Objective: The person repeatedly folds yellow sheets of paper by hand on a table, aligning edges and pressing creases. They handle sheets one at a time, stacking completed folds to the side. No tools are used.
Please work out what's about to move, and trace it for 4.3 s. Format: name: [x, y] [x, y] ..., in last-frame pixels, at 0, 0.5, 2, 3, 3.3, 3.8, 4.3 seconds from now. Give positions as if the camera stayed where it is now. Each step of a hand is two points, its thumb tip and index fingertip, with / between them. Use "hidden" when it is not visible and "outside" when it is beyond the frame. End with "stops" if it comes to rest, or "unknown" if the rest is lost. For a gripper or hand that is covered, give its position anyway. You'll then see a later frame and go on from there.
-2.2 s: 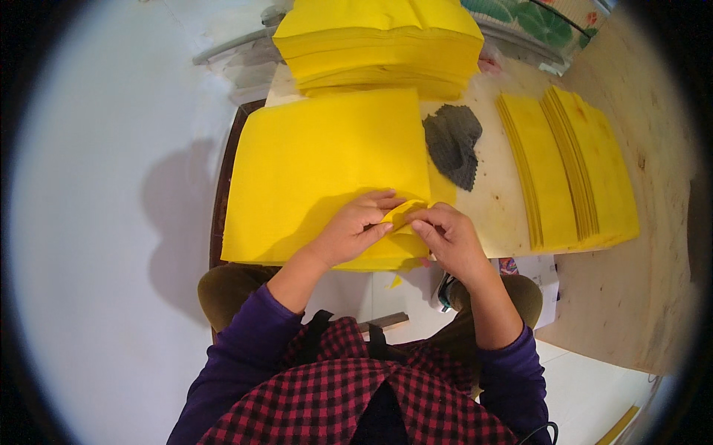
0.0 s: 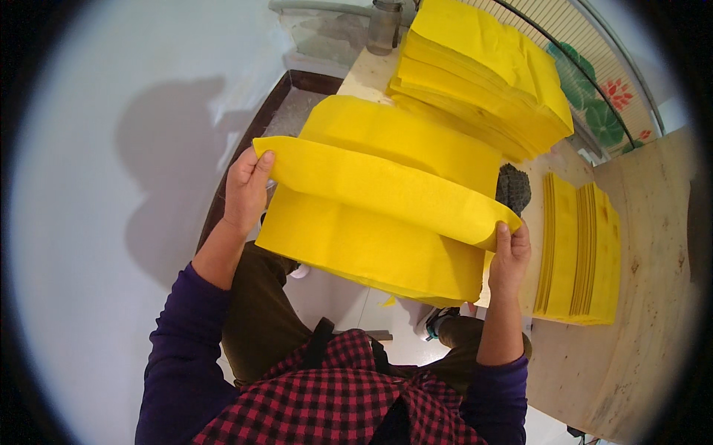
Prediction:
left hand: [272, 154]/[282, 152] [274, 160]/[286, 156] [281, 164]/[290, 168] [290, 165]/[287, 168] stops
right hand: [503, 223]/[499, 218] [497, 227]/[494, 225] [524, 233]/[509, 215] [373, 264]/[404, 205] [340, 242]/[372, 192] [332, 255]/[363, 199] [430, 244]/[457, 207]

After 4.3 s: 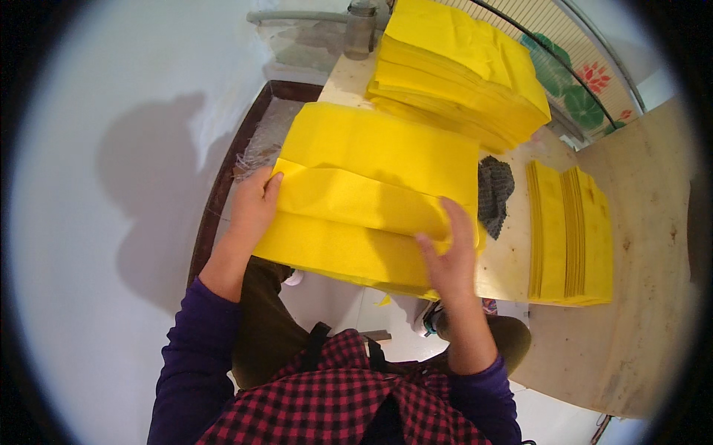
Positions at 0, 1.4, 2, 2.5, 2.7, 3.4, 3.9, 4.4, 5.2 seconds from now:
left hand: [278, 176]/[274, 177] [268, 171]/[274, 172] [278, 173]/[276, 171] [281, 173]/[273, 173] [282, 171]/[275, 172] [284, 171]/[280, 169] [371, 218]/[371, 185] unknown
right hand: [417, 240]/[441, 201] [472, 208]/[469, 208] [470, 209]/[473, 212] [470, 209]/[476, 207] [471, 205]/[483, 188] [407, 221]/[441, 191] unknown

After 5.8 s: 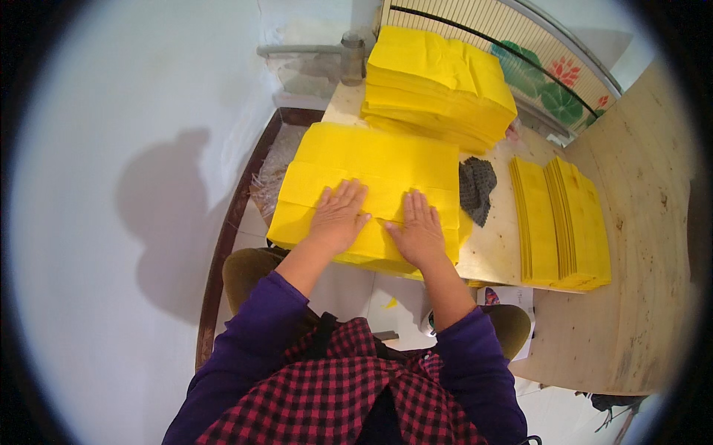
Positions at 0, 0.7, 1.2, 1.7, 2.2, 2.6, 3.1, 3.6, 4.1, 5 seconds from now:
yellow paper sheets: [374, 178] [375, 177] [374, 171] [372, 196] [374, 197] [372, 195] [369, 194] [369, 198] [368, 197] [374, 195]
left hand: [360, 211]/[355, 184] [284, 206]/[294, 206] [272, 185]/[286, 185] [290, 152]/[299, 158] [309, 138]/[312, 135] [303, 143]/[306, 135] [294, 169]/[296, 164] [283, 172]/[294, 170] [350, 177]/[352, 157] [376, 193]/[371, 170]
right hand: [390, 221]/[413, 194] [461, 234]/[442, 236] [472, 216]/[457, 216] [460, 183]/[454, 184] [453, 163]/[452, 165] [454, 169]/[456, 168] [457, 183]/[457, 182] [452, 197]/[455, 196] [453, 197]/[454, 196] [463, 196]/[462, 184]

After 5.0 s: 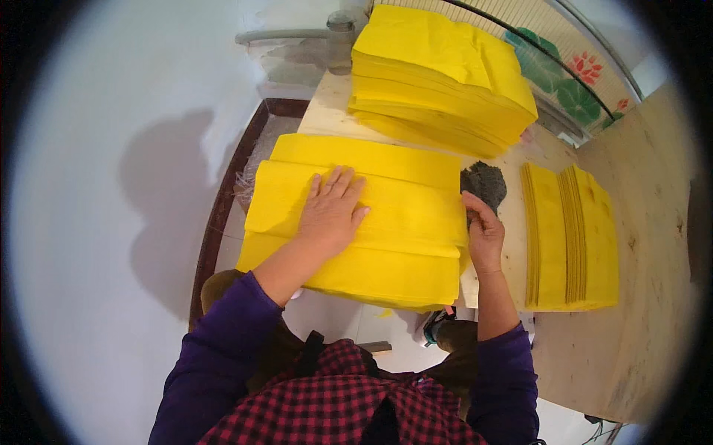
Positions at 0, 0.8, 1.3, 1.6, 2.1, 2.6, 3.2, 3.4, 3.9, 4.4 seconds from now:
left hand: [365, 209]/[359, 179] [366, 207]/[361, 177] [369, 210]/[362, 180] [369, 210]/[363, 181] [368, 213]/[365, 183] [356, 214]/[340, 178] [308, 187]/[279, 159] [374, 197]/[351, 165] [295, 187]/[269, 167] unknown
right hand: [468, 212]/[468, 197] [481, 191]/[465, 180] [478, 197]/[462, 181] [482, 197]/[467, 183] [404, 204]/[420, 171] [378, 212]/[407, 181] unknown

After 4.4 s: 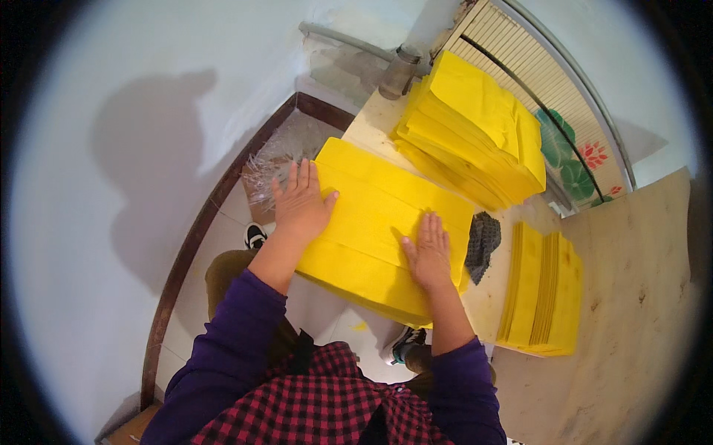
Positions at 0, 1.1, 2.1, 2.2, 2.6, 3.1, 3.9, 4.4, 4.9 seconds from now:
yellow paper sheets: [377, 226] [369, 211] [516, 308] [514, 307] [516, 302] [519, 291] stops
right hand: [401, 240]/[427, 216] [384, 194]/[395, 184] [528, 298]/[525, 288] [528, 298]/[524, 289] [530, 293]/[525, 288] [513, 333]/[512, 326] [517, 345]/[510, 344] [517, 342]/[509, 347] [504, 343]/[492, 353]

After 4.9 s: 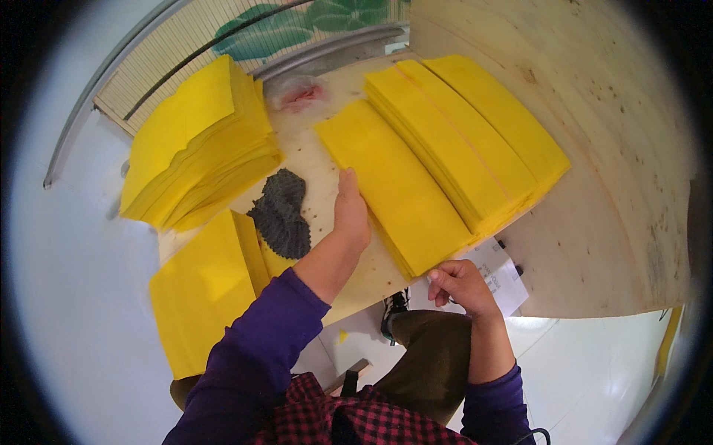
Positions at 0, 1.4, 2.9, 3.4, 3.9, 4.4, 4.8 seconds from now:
dark grey cloth: [281, 214] [281, 215] [290, 211] [291, 212] [292, 209] [283, 218] [246, 238]
left hand: [346, 169]/[353, 166] [151, 367]/[157, 347] [263, 343]/[256, 330] [254, 335]/[253, 329] [253, 333]/[252, 328] [247, 345]/[243, 336] [167, 354]/[167, 350]
right hand: [429, 268]/[431, 288] [303, 222]/[301, 210] [313, 218]/[325, 215] [313, 219]/[324, 216] [316, 219]/[326, 212] [313, 219]/[317, 214] [264, 280]/[262, 275]

